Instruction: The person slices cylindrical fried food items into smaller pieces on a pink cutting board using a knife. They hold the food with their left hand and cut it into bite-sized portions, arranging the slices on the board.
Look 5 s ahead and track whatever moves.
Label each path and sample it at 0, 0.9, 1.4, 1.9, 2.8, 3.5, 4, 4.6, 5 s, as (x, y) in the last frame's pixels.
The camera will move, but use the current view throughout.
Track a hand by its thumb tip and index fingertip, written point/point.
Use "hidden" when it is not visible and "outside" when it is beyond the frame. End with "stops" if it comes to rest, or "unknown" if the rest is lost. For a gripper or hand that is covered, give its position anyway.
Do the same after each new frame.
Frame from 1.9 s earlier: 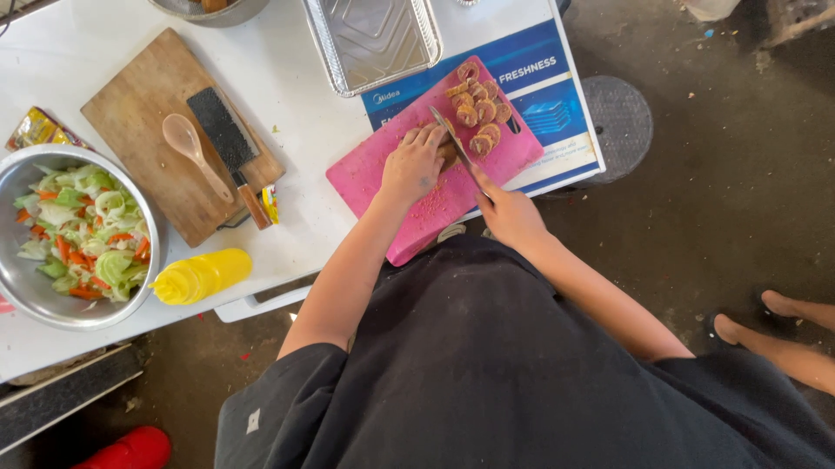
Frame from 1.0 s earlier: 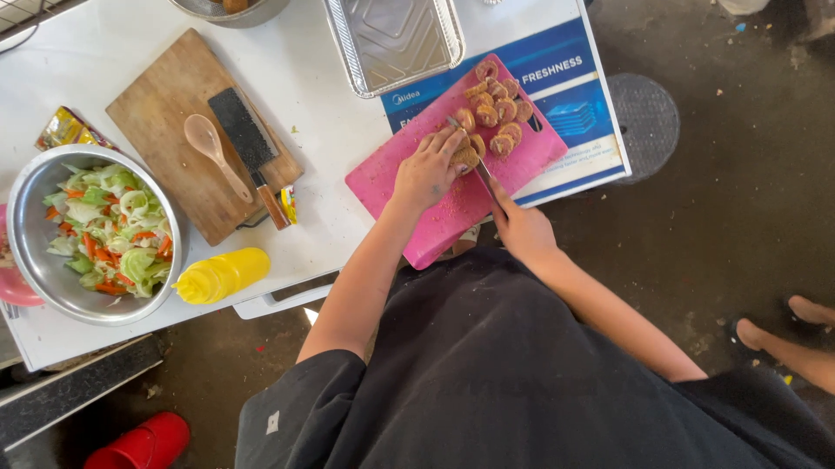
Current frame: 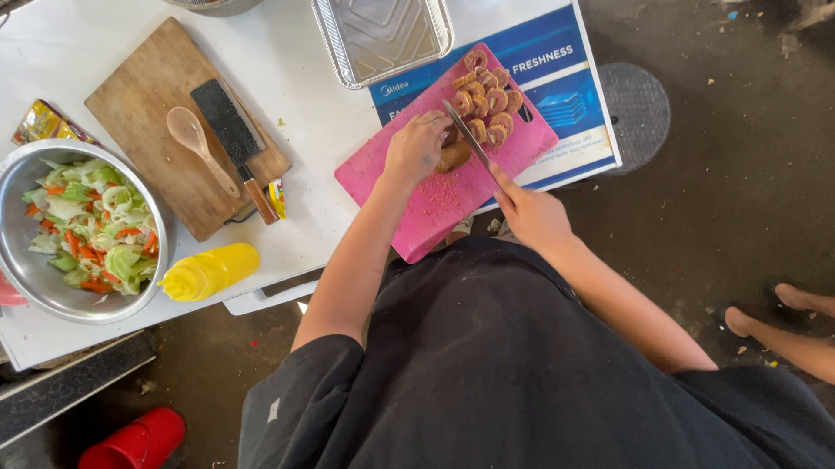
long knife with black handle: (474, 145) (475, 155) (486, 172) (476, 146) (459, 128) (478, 165) (485, 159) (452, 122) (491, 175)
left hand: (442, 134)/(450, 126) (439, 135)/(448, 124) (438, 136)/(443, 123) (439, 135)/(433, 116) (442, 132)/(447, 122) stops
right hand: (494, 195)/(488, 164) (493, 193)/(484, 164) (509, 213)/(502, 183) (496, 189)/(491, 159) (487, 179)/(477, 148) (497, 201)/(491, 171) (513, 208)/(505, 177) (482, 177)/(471, 147) (524, 224)/(516, 194)

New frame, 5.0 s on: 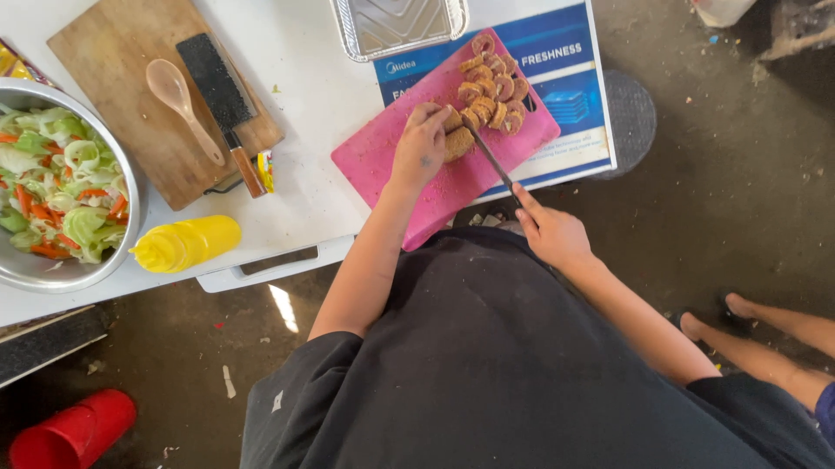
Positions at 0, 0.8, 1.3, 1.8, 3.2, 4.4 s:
long knife with black handle: (493, 162) (455, 107) (486, 156) (472, 127) (448, 117) (466, 166)
breaded fried roll: (457, 143) (457, 143) (457, 143) (457, 143) (457, 143) (403, 171)
left hand: (444, 124)/(452, 108) (445, 123)/(451, 110) (443, 128)/(448, 113) (446, 130)/(444, 114) (443, 131)/(444, 119) (410, 183)/(398, 164)
right hand: (522, 214)/(516, 183) (485, 155)/(474, 125) (505, 195)/(497, 164) (498, 178)/(490, 149) (484, 170)/(472, 139) (505, 203)/(490, 178)

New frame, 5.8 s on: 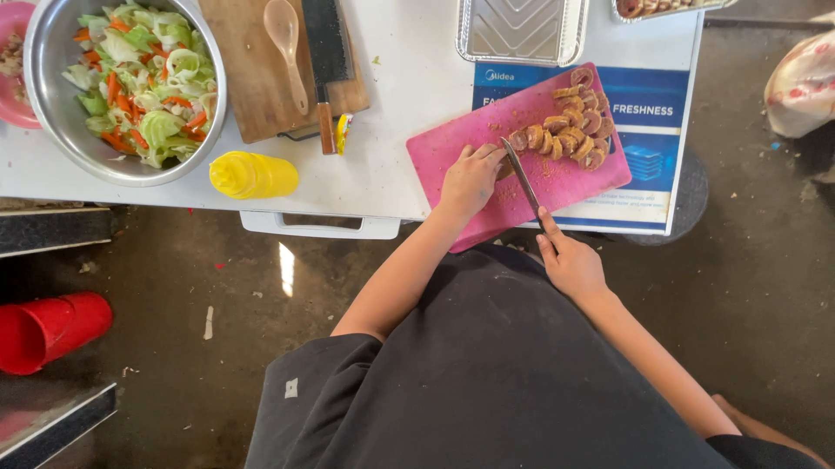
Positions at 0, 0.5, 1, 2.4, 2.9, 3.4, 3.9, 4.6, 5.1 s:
long knife with black handle: (526, 188) (523, 190) (517, 187) (535, 207) (521, 188) (521, 192) (522, 197) (526, 210) (507, 195)
left hand: (498, 164)/(505, 152) (498, 167)/(505, 156) (496, 172)/(504, 160) (496, 179)/(508, 166) (493, 175)/(503, 159) (495, 176)/(507, 163) (495, 180)/(506, 168) (489, 180)/(496, 165) (490, 180)/(499, 169)
right hand: (539, 237)/(538, 205) (531, 234)/(530, 202) (526, 233)/(529, 200) (549, 265)/(545, 230) (526, 241)/(526, 206) (525, 242)/(527, 207) (528, 248)/(531, 213) (536, 272)/(535, 235) (510, 246)/(513, 208)

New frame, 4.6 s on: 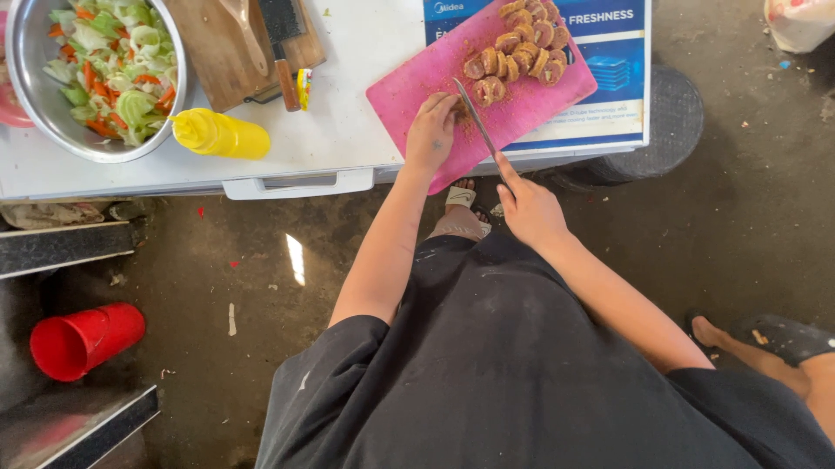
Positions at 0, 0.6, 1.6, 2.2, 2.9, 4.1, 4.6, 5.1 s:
long knife with black handle: (481, 128) (460, 115) (449, 124) (466, 130) (444, 107) (533, 64) (637, 29) (641, 31)
left hand: (451, 114)/(457, 98) (454, 115)/(460, 102) (448, 125)/(462, 109) (443, 125)/(446, 111) (440, 121)/(449, 108) (481, 88)/(457, 56) outside outside
right hand: (501, 189)/(495, 153) (471, 167)/(470, 129) (461, 166)/(463, 135) (478, 187)/(483, 151) (452, 166)/(452, 131) (558, 117)/(553, 87) (621, 87)/(644, 55) (623, 83)/(646, 54)

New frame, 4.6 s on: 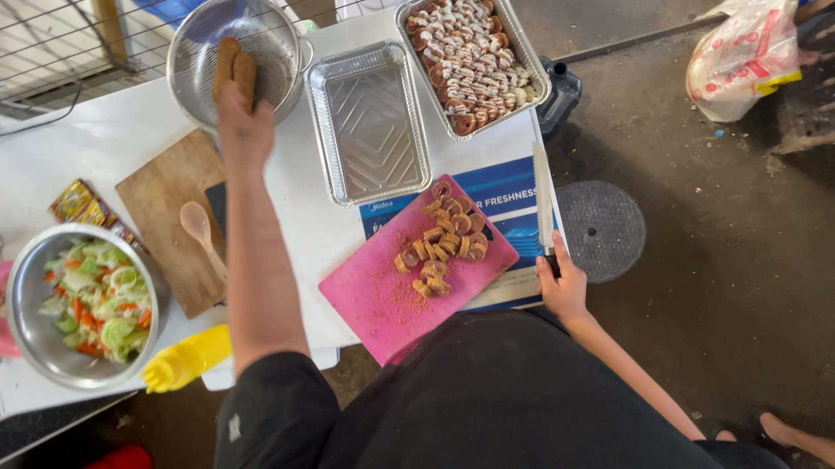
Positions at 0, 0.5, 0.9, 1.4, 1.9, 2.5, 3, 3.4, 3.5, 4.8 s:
long knife with black handle: (544, 212) (550, 208) (548, 205) (471, 264) (423, 301) (410, 315) (413, 308) (415, 311) (412, 312) (380, 312)
pair of whole breaded fried rolls: (235, 73) (235, 71) (253, 118) (210, 163) (372, 293) (374, 289) (378, 281) (372, 284) stops
left hand: (268, 106)/(237, 89) (253, 80)/(200, 62) (277, 129)/(227, 119) (250, 188)/(202, 185) (373, 328)/(349, 293) (378, 321)/(365, 282) (393, 310)/(381, 276) (394, 308)/(383, 276) (395, 307)/(384, 275) (394, 300)/(385, 272)
right hand: (542, 261)/(555, 233) (545, 255)/(559, 228) (544, 252)/(559, 226) (494, 306)/(491, 282) (442, 335)/(437, 309) (431, 360)/(427, 328) (432, 355)/(428, 325) (434, 356)/(431, 326) (429, 360)/(427, 329) (399, 357)/(396, 324)

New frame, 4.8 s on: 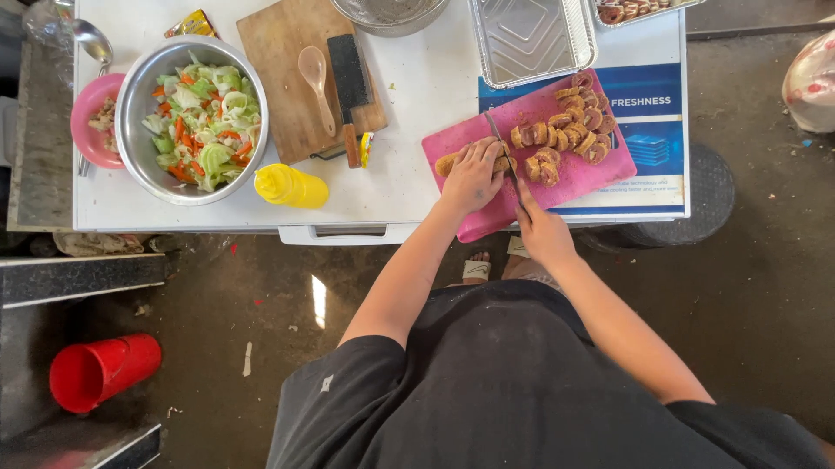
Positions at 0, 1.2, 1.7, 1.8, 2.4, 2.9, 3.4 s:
long knife with black handle: (506, 162) (526, 173) (516, 175) (510, 162) (507, 170) (504, 160) (501, 163)
right hand: (516, 212)/(517, 180) (534, 225)/(537, 194) (526, 227)/(526, 194) (520, 216)/(520, 183) (516, 220)/(513, 182) (508, 208)/(509, 176) (510, 210)/(510, 181)

